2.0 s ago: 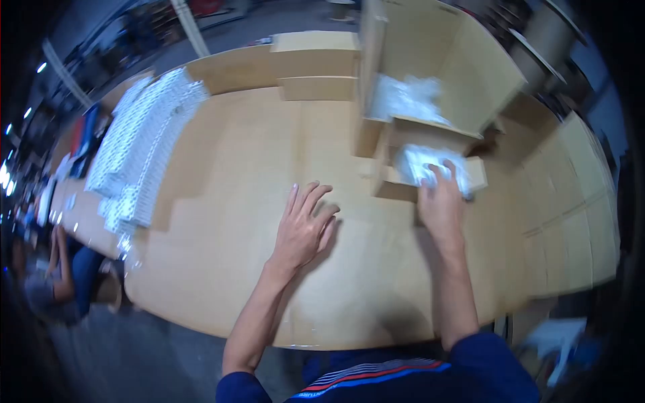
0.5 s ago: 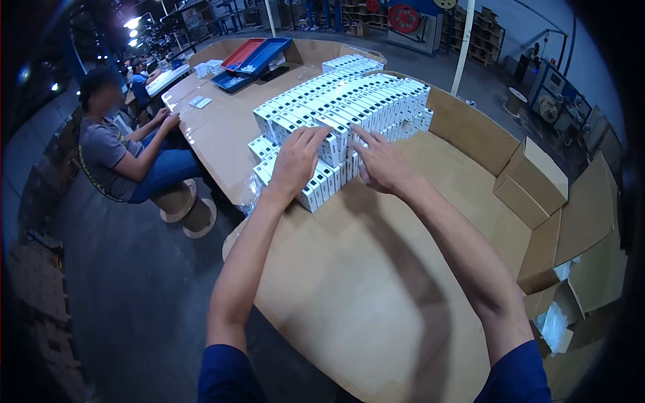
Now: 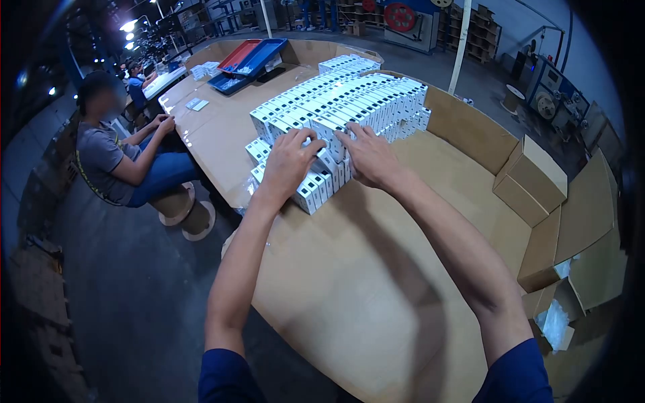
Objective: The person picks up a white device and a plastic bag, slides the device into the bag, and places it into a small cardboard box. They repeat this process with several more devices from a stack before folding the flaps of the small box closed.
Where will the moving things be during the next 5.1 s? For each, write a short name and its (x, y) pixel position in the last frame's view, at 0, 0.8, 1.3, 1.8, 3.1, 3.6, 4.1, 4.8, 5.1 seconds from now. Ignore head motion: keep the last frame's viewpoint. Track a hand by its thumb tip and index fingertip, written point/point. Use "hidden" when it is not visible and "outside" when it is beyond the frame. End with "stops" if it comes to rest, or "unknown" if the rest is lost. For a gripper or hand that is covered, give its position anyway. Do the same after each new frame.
white square device with logo: (321, 154) (522, 312) hidden (608, 278) (531, 376) (526, 379) (515, 385) (518, 380) (550, 378)
clear plastic bag: hidden hidden hidden (591, 238) (504, 393) (507, 396) (500, 396) (493, 384) (491, 386)
left hand: (313, 159)/(324, 145) (500, 333)/(505, 327) (572, 252)/(574, 249) (591, 230)/(589, 225) (502, 376)/(490, 388) (510, 392)/(522, 389) (511, 379)/(507, 380) (493, 397)/(498, 373) (488, 397)/(491, 378)
right hand: (357, 162)/(338, 131) (525, 316)/(522, 309) unknown

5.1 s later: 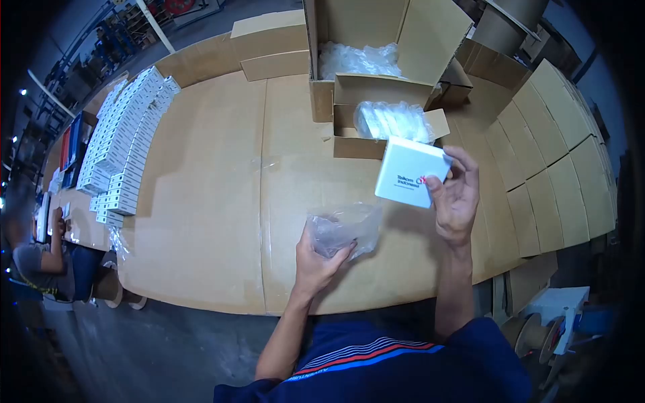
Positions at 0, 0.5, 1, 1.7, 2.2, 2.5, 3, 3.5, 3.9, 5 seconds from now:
white square device with logo: (411, 173) (359, 187) (337, 196) (337, 204) (341, 209) (340, 209) (336, 214) (342, 219) (347, 219) (361, 108)
clear plastic bag: (345, 231) (346, 231) (345, 227) (341, 222) (340, 207) (340, 207) (336, 210) (342, 218) (347, 219) (361, 107)
left hand: (354, 244)/(335, 223) (355, 243)/(337, 219) (356, 239)/(338, 215) (313, 216)/(325, 204) (305, 207)/(317, 189) (336, 211)/(326, 189) (307, 201)/(324, 204) (332, 217)/(323, 191) (344, 221)/(343, 207) (350, 139)/(339, 140)
right hand: (429, 177)/(443, 146) (382, 184)/(367, 184) (380, 188)/(344, 184) (369, 204)/(366, 196) (371, 198)/(368, 184) (354, 213)/(356, 188) (365, 216)/(360, 208) (357, 227)/(353, 209) (369, 226)/(361, 211) (367, 117)/(371, 106)

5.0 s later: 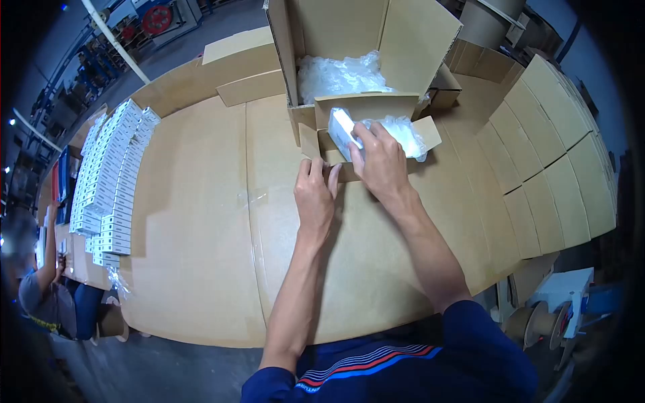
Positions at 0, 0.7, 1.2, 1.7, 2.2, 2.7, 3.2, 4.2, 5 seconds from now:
white square device with logo: hidden hidden hidden (78, 217) (78, 217) (81, 220) (111, 219) (411, 19) (387, 26)
left hand: (337, 168)/(326, 170) (330, 175)/(325, 150) (245, 206)/(241, 209) (108, 223)/(94, 213) (92, 217)/(83, 201) (93, 221)/(89, 211) (137, 235)/(127, 232) (347, 69)/(354, 67) (358, 31)/(349, 31)
right hand: (353, 144)/(356, 132) (344, 179)/(361, 149) (334, 161)/(337, 130) (149, 214)/(131, 203) (112, 199)/(91, 187) (114, 198)/(94, 187) (143, 224)/(137, 197) (419, 28)/(395, 28) (367, 34)/(368, 38)

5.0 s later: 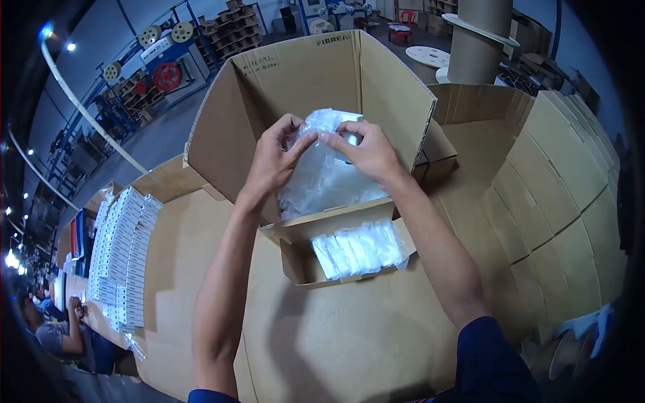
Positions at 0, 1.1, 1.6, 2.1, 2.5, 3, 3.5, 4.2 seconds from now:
white square device with logo: (343, 129) (317, 208) (317, 374) (310, 379) (310, 377) (317, 377) (328, 371) (353, 349)
clear plastic bag: (321, 144) (299, 248) (283, 361) (291, 386) (301, 391) (302, 387) (297, 382) (298, 370)
left hand: (315, 136)/(306, 136) (249, 235)/(246, 226) (243, 348)/(270, 355) (258, 383)/(243, 375) (290, 383)/(282, 385) (270, 364)/(259, 342) (262, 369)/(232, 332) (310, 384)/(287, 361)
right hand: (325, 139)/(332, 137) (321, 213)/(318, 217) (314, 375)/(321, 369) (314, 379)/(314, 376) (312, 378)/(314, 374) (322, 385)/(328, 379) (326, 379)/(331, 373) (368, 354)/(370, 338)

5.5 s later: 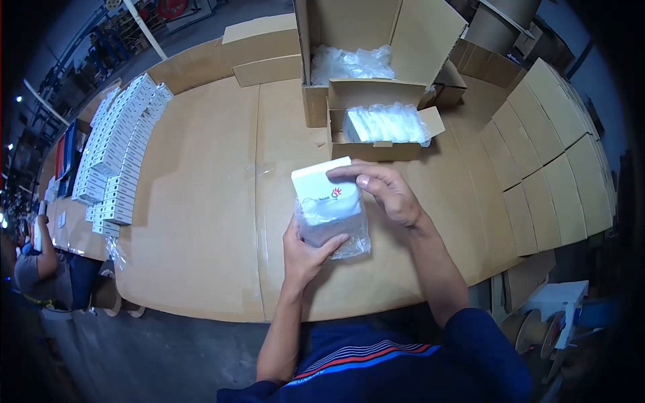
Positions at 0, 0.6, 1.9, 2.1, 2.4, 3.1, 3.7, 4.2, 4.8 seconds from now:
white square device with logo: (326, 188) (327, 200) (331, 219) (332, 217) (330, 220) (336, 219) (363, 112) (352, 118) (351, 122)
clear plastic bag: (333, 224) (330, 221) (331, 217) (331, 214) (329, 215) (336, 219) (363, 109) (351, 116) (351, 121)
left hand: (347, 235)/(323, 202) (297, 215)/(312, 205) (318, 213)/(322, 205) (309, 211)/(318, 208) (301, 206)/(316, 205) (330, 227)/(329, 209) (340, 180)/(334, 141) (337, 174)/(334, 138) (269, 196)/(251, 157)
right hand: (358, 179)/(330, 173) (357, 200)/(350, 191) (345, 217)/(341, 204) (357, 203)/(350, 196) (344, 227)/(335, 212) (354, 223)/(346, 204) (376, 130)/(383, 119) (354, 133)/(358, 125) (349, 141)/(357, 117)

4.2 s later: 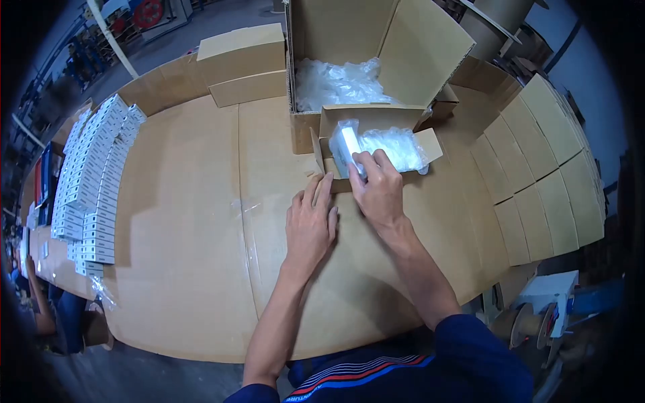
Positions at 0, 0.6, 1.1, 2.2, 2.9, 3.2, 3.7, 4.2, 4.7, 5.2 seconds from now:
white square device with logo: hidden hidden (66, 219) (75, 216) (300, 163) (428, 52) (426, 58) (382, 34) (405, 47) (421, 100)
clear plastic bag: hidden hidden hidden hidden hidden hidden (364, 72) (364, 55) (364, 22) (398, 139)
left hand: (334, 211)/(329, 173) (263, 243)/(240, 203) (88, 234)/(73, 221) (81, 230)/(72, 222) (274, 196)/(269, 183) (356, 74)/(362, 67) (361, 60)/(356, 56) (367, 28)/(359, 28) outside (327, 122)/(317, 79)
right hand: (352, 167)/(356, 159) (347, 177)/(355, 149) (135, 214)/(110, 195) (92, 202)/(76, 183) (308, 172)/(292, 163) (426, 60)/(410, 58) (418, 62)/(409, 56) (372, 38)/(366, 34) (391, 34)/(386, 43) (424, 99)/(415, 113)

